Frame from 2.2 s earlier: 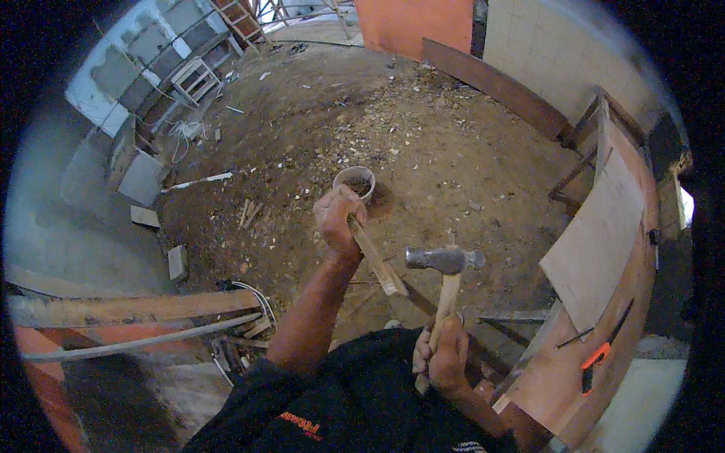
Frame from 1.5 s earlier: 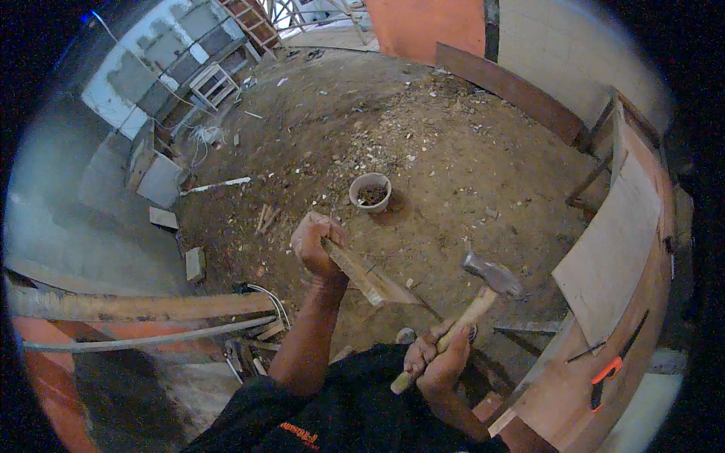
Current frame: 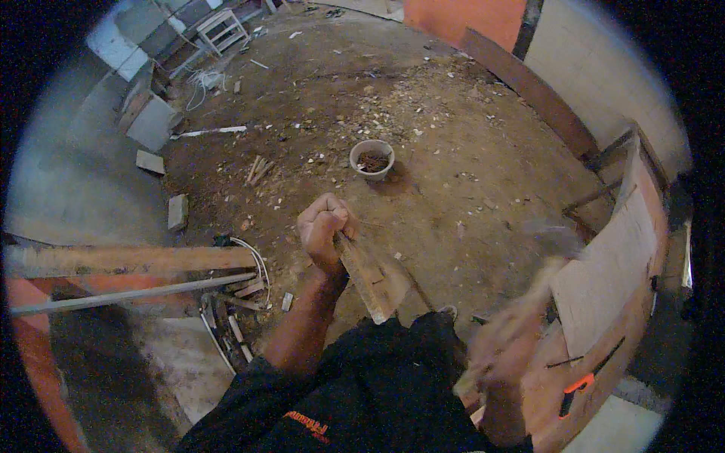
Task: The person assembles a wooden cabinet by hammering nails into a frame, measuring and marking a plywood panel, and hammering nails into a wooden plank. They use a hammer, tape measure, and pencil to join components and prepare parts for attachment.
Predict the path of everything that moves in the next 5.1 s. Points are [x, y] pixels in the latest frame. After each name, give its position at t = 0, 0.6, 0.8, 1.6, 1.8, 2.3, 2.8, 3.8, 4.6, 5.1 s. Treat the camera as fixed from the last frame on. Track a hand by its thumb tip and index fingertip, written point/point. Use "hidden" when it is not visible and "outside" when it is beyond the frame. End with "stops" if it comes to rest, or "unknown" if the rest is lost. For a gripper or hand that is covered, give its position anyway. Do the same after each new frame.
hammer with wooden handle: [539, 289] [426, 304] [511, 285] [430, 287] [440, 279] [444, 279] [422, 289] [483, 336] [508, 422] [520, 423]
long weathered wooden plank: [379, 281] [368, 288] [350, 282] [375, 271] [372, 270] [369, 268] [373, 264] [372, 278] [424, 296] [506, 307]
left hand: [336, 216]/[340, 226] [323, 213]/[332, 225] [293, 222]/[301, 233] [270, 249]/[283, 258] [268, 247]/[280, 260] [264, 250]/[275, 256] [272, 237]/[281, 250] [305, 203]/[312, 210] [373, 209]/[396, 214] [557, 232]/[548, 249]
right hand: [525, 300]/[504, 308] [429, 323]/[419, 336] [508, 293]/[496, 299] [425, 293]/[419, 304] [431, 286]/[425, 295] [434, 287]/[427, 299] [416, 289]/[418, 299] [465, 347]/[467, 352] [491, 424]/[489, 427] [478, 335]/[500, 330]

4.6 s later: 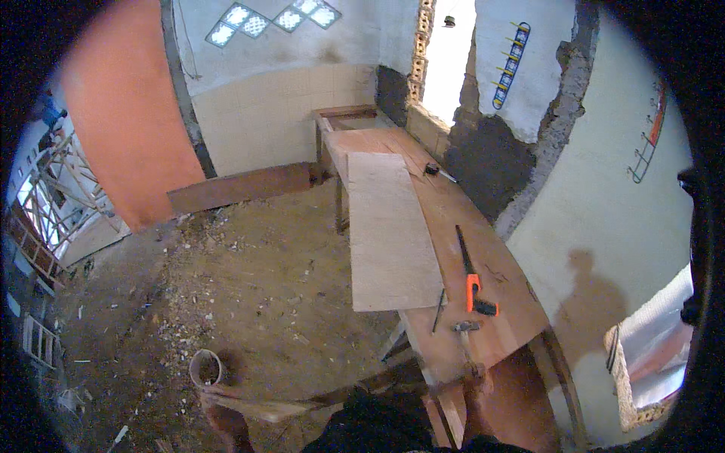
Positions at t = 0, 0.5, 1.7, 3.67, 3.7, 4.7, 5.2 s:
long weathered wooden plank: [289, 408] [323, 355] [511, 389] [331, 240] [335, 236] [361, 221] [358, 239]
left hand: [208, 405]/[222, 393] [265, 306]/[285, 310] [313, 316]/[310, 322] [358, 243]/[346, 228] [362, 239]/[350, 224] [368, 205]/[366, 198] [329, 263]/[332, 270]
right hand: [466, 369]/[471, 370] [349, 378]/[358, 356] [499, 413]/[498, 412] [413, 348]/[435, 336] [408, 348]/[427, 338] [377, 316]/[387, 328] [382, 317]/[386, 320]

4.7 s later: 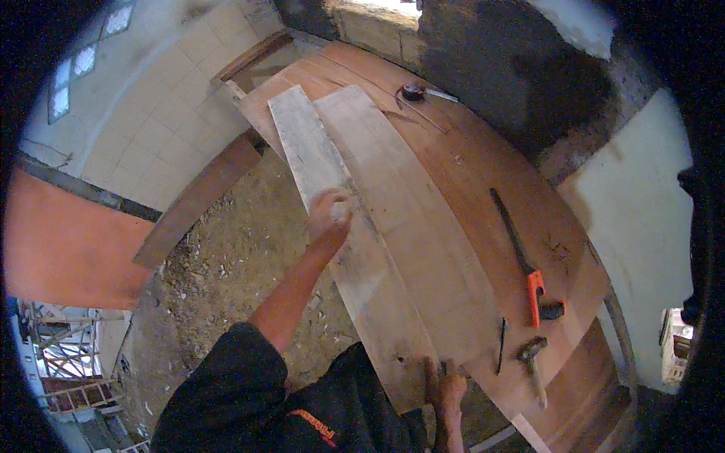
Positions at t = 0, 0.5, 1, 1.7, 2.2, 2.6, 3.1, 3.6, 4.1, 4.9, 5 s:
long weathered wooden plank: [353, 243] [361, 274] [359, 269] [359, 272] [357, 260] [353, 251] [352, 251] [355, 253] [354, 249] [357, 263] [357, 263]
left hand: [350, 208]/[341, 198] [339, 315]/[346, 313] [354, 310]/[361, 306] [359, 312]/[356, 309] [359, 308]/[363, 305] [353, 293]/[353, 301] [355, 297]/[354, 304] [353, 298]/[354, 307] [353, 294]/[352, 300] [346, 291]/[353, 293] [344, 292]/[353, 294]

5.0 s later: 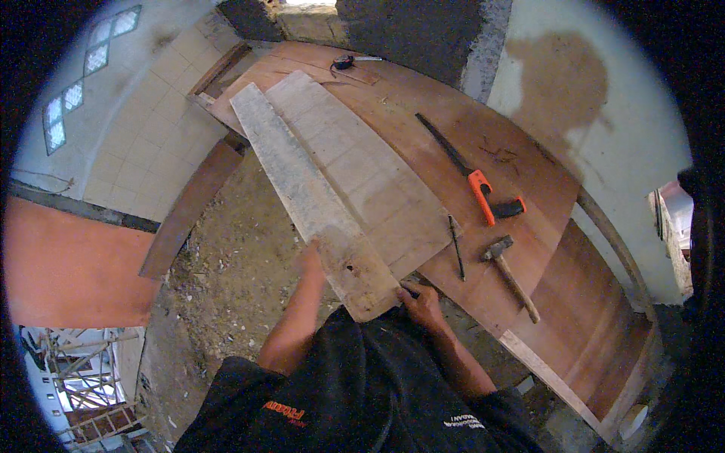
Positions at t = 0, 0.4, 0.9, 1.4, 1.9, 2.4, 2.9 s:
dark pencil: [457, 248] [457, 248] [457, 248] [457, 248] [457, 248] [459, 241] [370, 172]
left hand: [312, 237]/[323, 240] [324, 238]/[325, 236] [329, 240]/[321, 242] [329, 240]/[324, 243] [335, 233]/[322, 230] [337, 220]/[305, 180] [325, 194]/[302, 158]
right hand: [400, 290]/[399, 284] [401, 292]/[400, 286] [401, 291]/[402, 285] [403, 291]/[404, 284] [410, 288]/[412, 283] [457, 260]/[468, 256] [366, 173]/[367, 180]

